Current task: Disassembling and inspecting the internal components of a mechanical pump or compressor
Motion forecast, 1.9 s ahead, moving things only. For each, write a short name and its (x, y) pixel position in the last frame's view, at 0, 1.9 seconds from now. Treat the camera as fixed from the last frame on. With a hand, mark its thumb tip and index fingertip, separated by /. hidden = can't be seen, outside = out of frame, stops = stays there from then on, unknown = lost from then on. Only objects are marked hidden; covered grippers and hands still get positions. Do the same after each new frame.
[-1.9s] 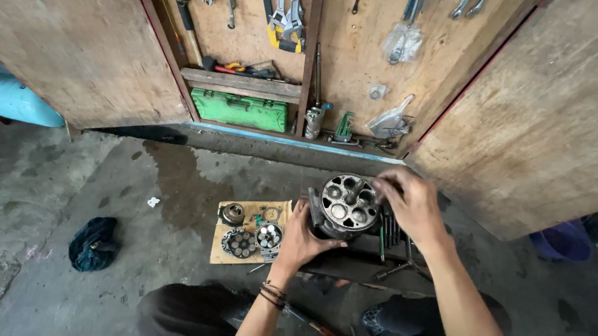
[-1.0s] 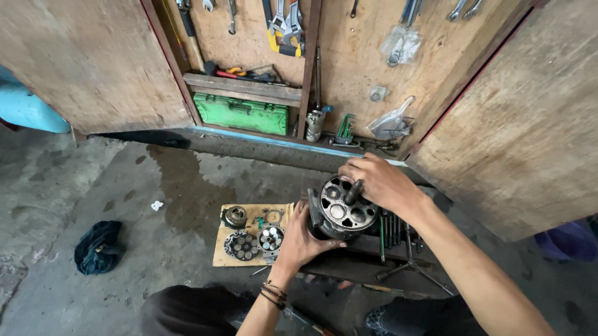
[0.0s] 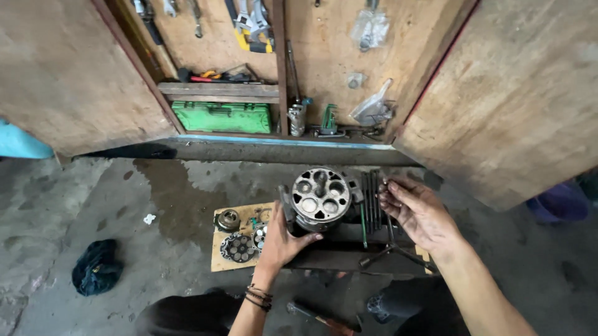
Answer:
metal compressor body with shaft: (320, 200) (298, 203)
right hand: (391, 187)/(387, 180) (391, 247)/(391, 249)

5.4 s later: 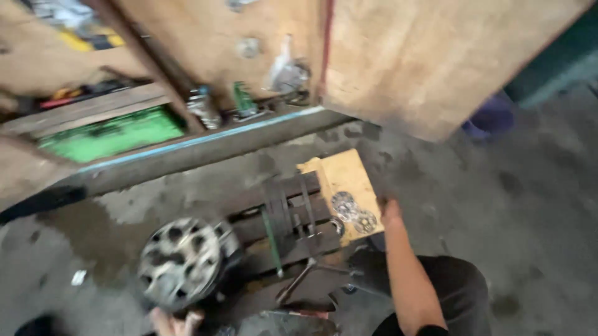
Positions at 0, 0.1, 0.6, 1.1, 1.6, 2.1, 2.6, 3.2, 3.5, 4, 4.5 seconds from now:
metal compressor body with shaft: (190, 263) (190, 263) (200, 256) (209, 253) (212, 250) (212, 249) (197, 246) (211, 262) (216, 254) (220, 251) (225, 248)
round metal compressor end cover: hidden hidden hidden hidden hidden hidden hidden (224, 317) (228, 308) (228, 305) (231, 303)
right hand: (385, 195)/(381, 194) (398, 186)/(393, 182) (231, 285)/(218, 213) (204, 328)/(175, 228) (209, 310)/(177, 230) (225, 297)/(200, 220) (187, 279)/(184, 218) (155, 269)/(203, 229) (155, 254)/(202, 234) (166, 239)/(224, 218) (201, 242)/(241, 225)

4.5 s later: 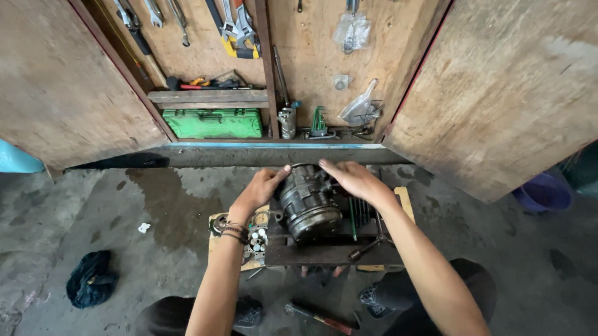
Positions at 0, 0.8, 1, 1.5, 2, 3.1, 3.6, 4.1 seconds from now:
left hand: (288, 172)/(274, 195) (317, 184)/(295, 147) (316, 182)/(299, 161) (309, 178)/(291, 163) (293, 163)/(285, 165) (293, 164)/(286, 167) stops
right hand: (320, 165)/(333, 174) (285, 227)/(334, 210) (286, 227)/(333, 210) (286, 229)/(329, 208) (287, 229)/(329, 205) (287, 230)/(325, 206) (289, 231)/(327, 206) (290, 229)/(339, 207)

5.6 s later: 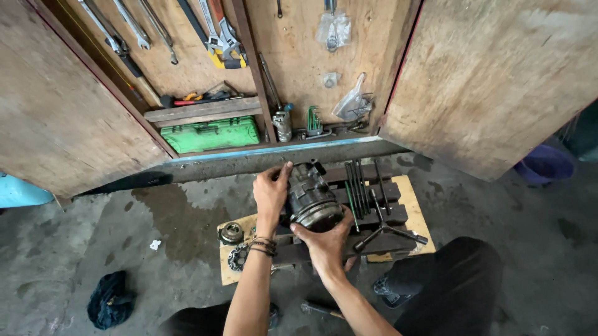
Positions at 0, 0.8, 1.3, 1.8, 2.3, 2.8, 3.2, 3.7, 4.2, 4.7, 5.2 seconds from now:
metal compressor body with shaft: (308, 190) (304, 192) (303, 192) (304, 196) (302, 197) (302, 195) (301, 196) stops
round metal compressor end cover: (320, 217) (314, 219) (311, 221) (311, 224) (309, 225) (311, 226) stops
Y-shaped socket wrench: (383, 226) (383, 226) (383, 226) (383, 226) (380, 226) (382, 228) (346, 257) (364, 238) (328, 164) (306, 176) (289, 153)
right hand: (295, 229)/(335, 209) (305, 230)/(332, 212) (310, 201)/(326, 215) (315, 219)/(313, 219) (390, 247)/(385, 223) (390, 239)/(393, 228) (360, 266)/(355, 252) (376, 257)/(364, 237) (337, 167)/(333, 162) (310, 170)/(315, 168) (292, 155)/(299, 152)

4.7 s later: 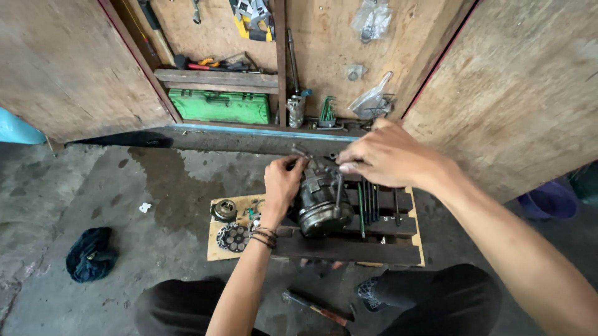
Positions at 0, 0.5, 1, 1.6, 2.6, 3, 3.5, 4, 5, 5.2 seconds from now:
round metal compressor end cover: (327, 220) (327, 219) (329, 227) (327, 246) stops
Y-shaped socket wrench: (341, 169) (329, 142) (323, 159) (407, 163) (404, 238) (399, 229) (393, 229) (393, 232) stops
right hand: (345, 163)/(348, 161) (330, 145)/(334, 142) (323, 159)/(336, 156) (412, 167)/(411, 158) (408, 242)/(403, 232) (403, 235)/(400, 226) (399, 235)/(397, 229) (402, 241)/(400, 233) (346, 272)/(339, 253) (347, 272)/(339, 255)

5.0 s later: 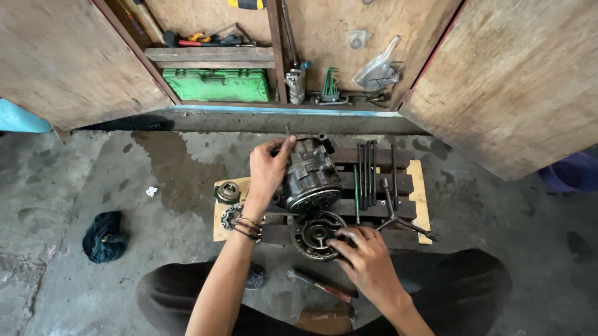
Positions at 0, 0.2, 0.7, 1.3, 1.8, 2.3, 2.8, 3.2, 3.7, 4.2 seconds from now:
left hand: (292, 141)/(288, 145) (293, 140)/(290, 145) (293, 141)/(289, 147) (295, 140)/(290, 144) (293, 146)/(289, 140) (289, 158)/(283, 141) (287, 189)/(273, 164) (285, 225)/(268, 202) (294, 240)/(282, 220) (303, 233)/(290, 213)
right hand: (339, 259)/(330, 240) (340, 259)/(331, 242) (341, 268)/(332, 253) (345, 270)/(334, 254) (347, 269)/(334, 252) (348, 265)/(334, 244) (343, 272)/(335, 244) (343, 278)/(341, 239) (343, 227)/(350, 198) (339, 217)/(344, 191)

